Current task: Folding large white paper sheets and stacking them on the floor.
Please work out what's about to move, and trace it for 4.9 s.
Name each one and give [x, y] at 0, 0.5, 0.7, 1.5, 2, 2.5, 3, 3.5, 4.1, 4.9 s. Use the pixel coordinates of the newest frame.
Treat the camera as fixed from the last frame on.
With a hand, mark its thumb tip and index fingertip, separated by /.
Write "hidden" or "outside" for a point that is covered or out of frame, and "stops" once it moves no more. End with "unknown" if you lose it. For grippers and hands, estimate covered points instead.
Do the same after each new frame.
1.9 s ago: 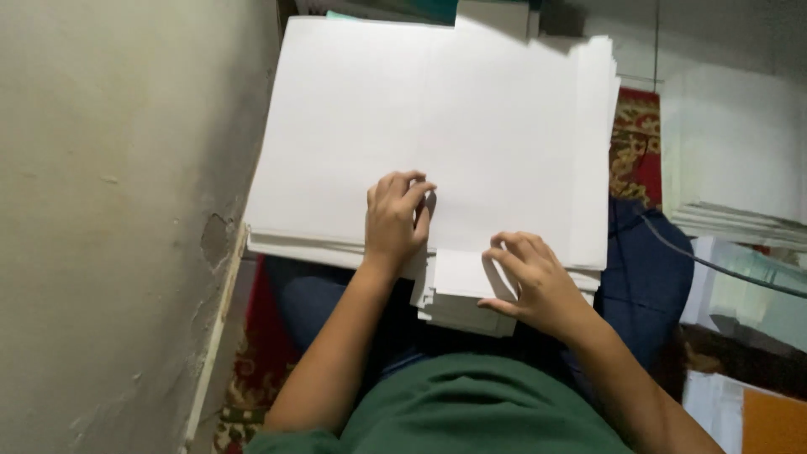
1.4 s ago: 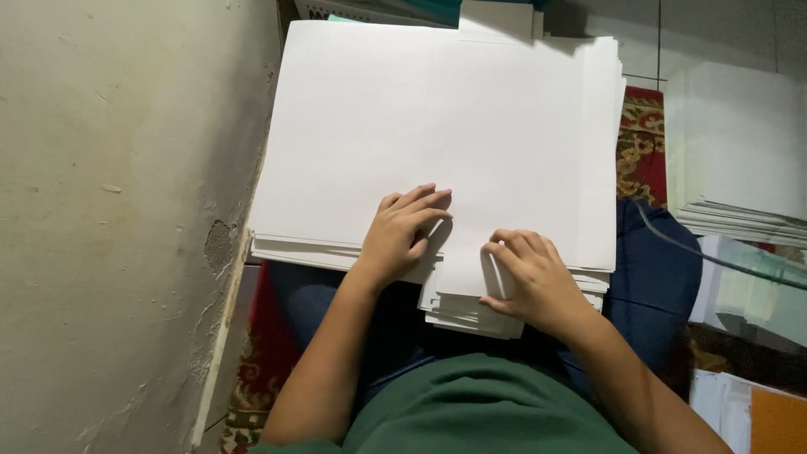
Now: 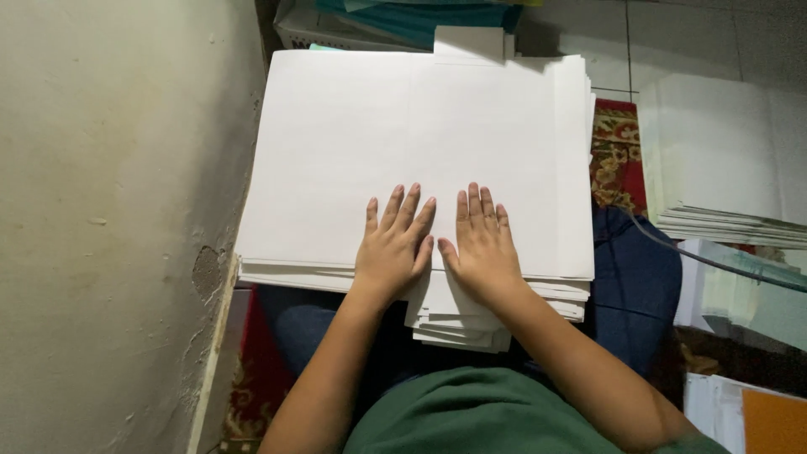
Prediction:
white paper folder sheet: [416, 161] [421, 161] [420, 159] [423, 164] [417, 164] [346, 154] [319, 169] [329, 171] [329, 165] [328, 162]
left hand: [432, 239]/[434, 200] [428, 235]/[433, 200] [427, 235]/[435, 198] [438, 252]/[438, 214] [448, 280]/[478, 247] [451, 259]/[459, 255] [430, 269]/[446, 240] [444, 272]/[467, 241] [448, 266]/[470, 241] [449, 265]/[470, 241]
right hand: [438, 242]/[460, 195] [436, 238]/[450, 195] [461, 236]/[476, 191] [452, 237]/[467, 186] [560, 236]/[575, 209] [529, 270]/[555, 217] [464, 269]/[463, 222] [471, 203]/[480, 162] [469, 171]/[482, 138] [470, 145]/[487, 110]

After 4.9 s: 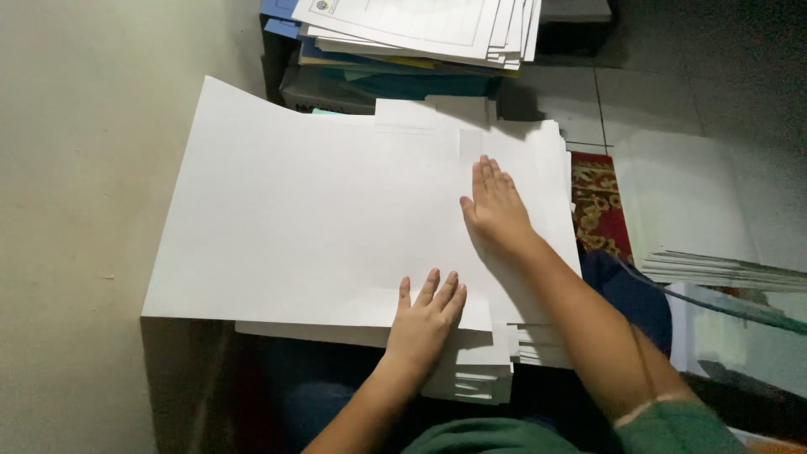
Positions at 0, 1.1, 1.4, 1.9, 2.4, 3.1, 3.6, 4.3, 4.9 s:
white paper folder sheet: [328, 217] [329, 225] [333, 224] [337, 216] [334, 219] [384, 231] [459, 244] [448, 229] [425, 235]
left hand: [445, 315]/[465, 291] [449, 316]/[463, 290] [454, 310]/[463, 287] [451, 310]/[465, 282] [454, 308]/[465, 282] [432, 330]/[474, 317] [332, 254]/[328, 267] [404, 228]/[376, 201] [398, 216]/[382, 187]
right hand: [461, 199]/[476, 168] [460, 161]/[473, 131] [464, 174]/[476, 141] [465, 183]/[477, 150] [465, 182]/[477, 149] [557, 195]/[549, 161] [624, 198]/[619, 186] [511, 223]/[521, 202] [448, 189]/[464, 159]

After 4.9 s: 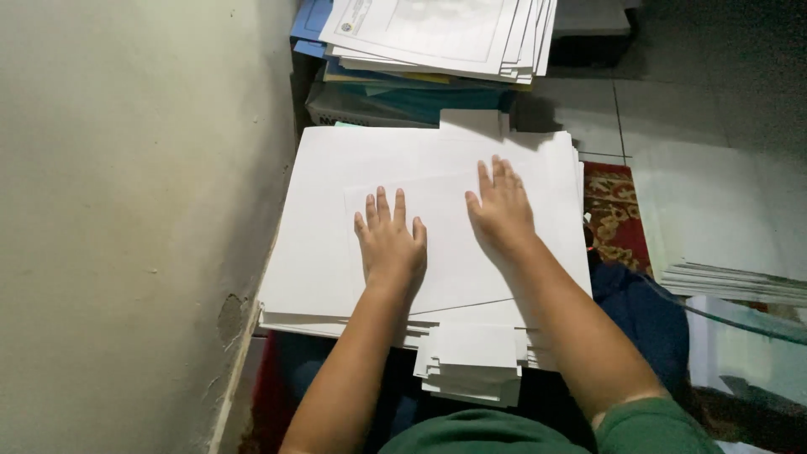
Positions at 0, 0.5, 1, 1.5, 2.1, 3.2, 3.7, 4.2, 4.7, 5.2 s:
left hand: [416, 221]/[401, 194] [420, 220]/[392, 196] [441, 224]/[439, 196] [404, 291]/[384, 259] [431, 196]/[413, 171] [439, 264]/[423, 230] [422, 183]/[410, 156] [364, 228]/[339, 200] [400, 239]/[384, 210] [382, 187]/[368, 161]
right hand: [464, 196]/[480, 168] [515, 245]/[536, 213] [442, 212]/[454, 179] [515, 262]/[540, 232] [462, 196]/[480, 166] [481, 253]/[497, 221] [456, 182]/[456, 153] [526, 224]/[548, 188] [503, 238]/[529, 205] [502, 188]/[524, 160]

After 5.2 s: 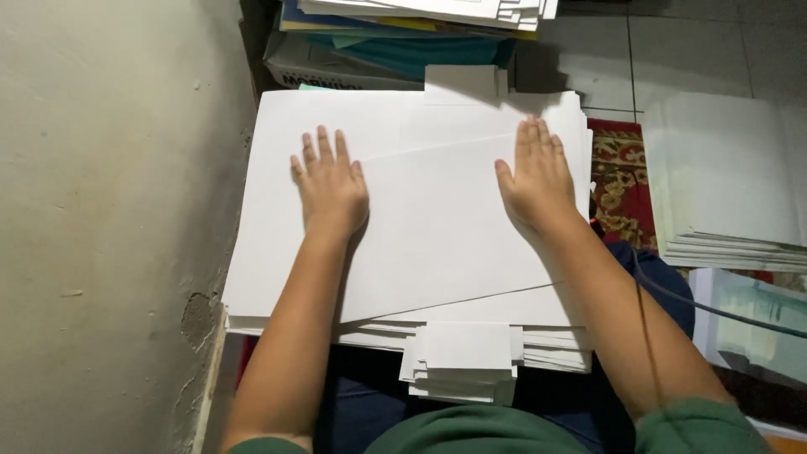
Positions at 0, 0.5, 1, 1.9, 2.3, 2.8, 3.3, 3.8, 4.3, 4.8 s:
white paper folder sheet: [435, 224] [436, 228] [416, 259] [426, 198] outside outside stops
gray cable: [719, 313] [719, 313] [719, 313] [719, 313] [719, 313] [719, 313] [794, 317] [774, 263] [739, 283] [789, 258]
left hand: [357, 166]/[339, 134] [387, 271]/[375, 233] [443, 336]/[446, 281] [343, 266]/[337, 247] [377, 267]/[377, 249] [373, 268]/[376, 254] [370, 262]/[370, 252] stops
right hand: [496, 164]/[522, 128] [528, 254]/[557, 213] [530, 268]/[509, 249] [529, 263]/[531, 232] [527, 16]/outside [509, 300]/[499, 296] [667, 264]/[718, 269] [594, 207]/[608, 193] [578, 175]/[581, 183] [577, 195]/[577, 197]

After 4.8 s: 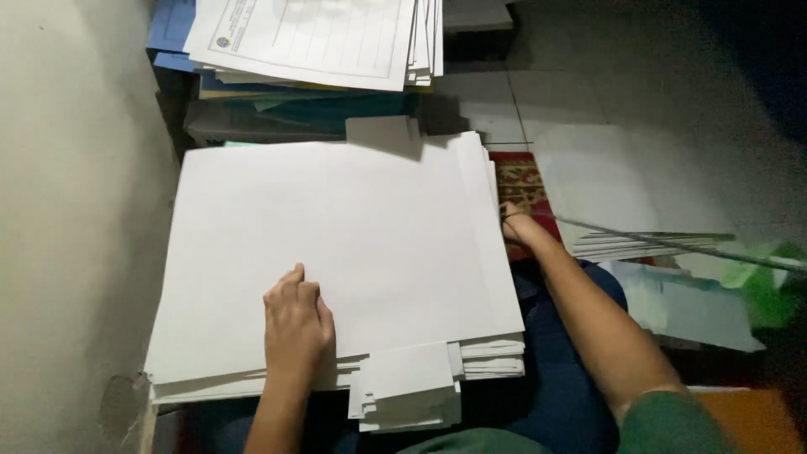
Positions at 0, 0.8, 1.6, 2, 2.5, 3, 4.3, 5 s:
white paper folder sheet: [335, 250] [335, 250] [335, 250] [335, 250] [335, 250] [363, 245] [418, 281] [401, 268]
stack of large white tabbed sheets: [335, 261] [335, 261] [335, 261] [335, 261] [335, 261] [364, 258] [420, 299] [403, 286]
gray cable: [662, 242] [628, 279] [648, 288] [645, 306] [643, 340] outside stops
left hand: [319, 301]/[317, 294] [323, 309]/[322, 293] [324, 308]/[323, 291] [323, 309]/[323, 292] [326, 306]/[327, 292] [197, 279]/[183, 286] [234, 374]/[220, 339] [228, 352]/[213, 320]
right hand: [498, 217]/[499, 218] [488, 194]/[517, 176] [491, 195]/[501, 183] [491, 194]/[509, 183] [490, 198]/[532, 180] [489, 258]/[477, 250] [575, 274]/[570, 254] [547, 271]/[534, 254]

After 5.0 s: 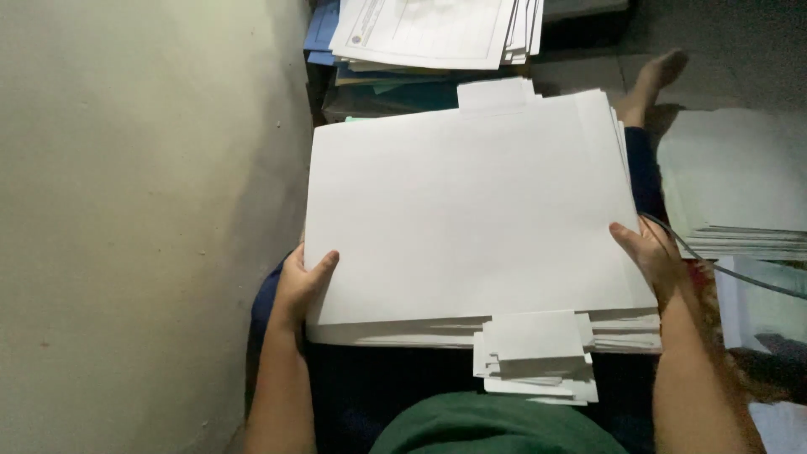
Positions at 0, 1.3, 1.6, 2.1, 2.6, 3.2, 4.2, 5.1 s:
left hand: [337, 254]/[329, 239] [458, 283]/[462, 263] [494, 300]/[495, 267] [481, 295]/[488, 269] [480, 297]/[484, 263] [483, 298]/[484, 263] [476, 295]/[473, 259] [482, 301]/[489, 294]
right hand: [613, 223]/[606, 214] [556, 289]/[568, 254] [517, 370]/[505, 298] [526, 289]/[526, 271] [508, 290]/[512, 254] [505, 284]/[512, 245] [471, 277]/[465, 240] [600, 262]/[593, 239]

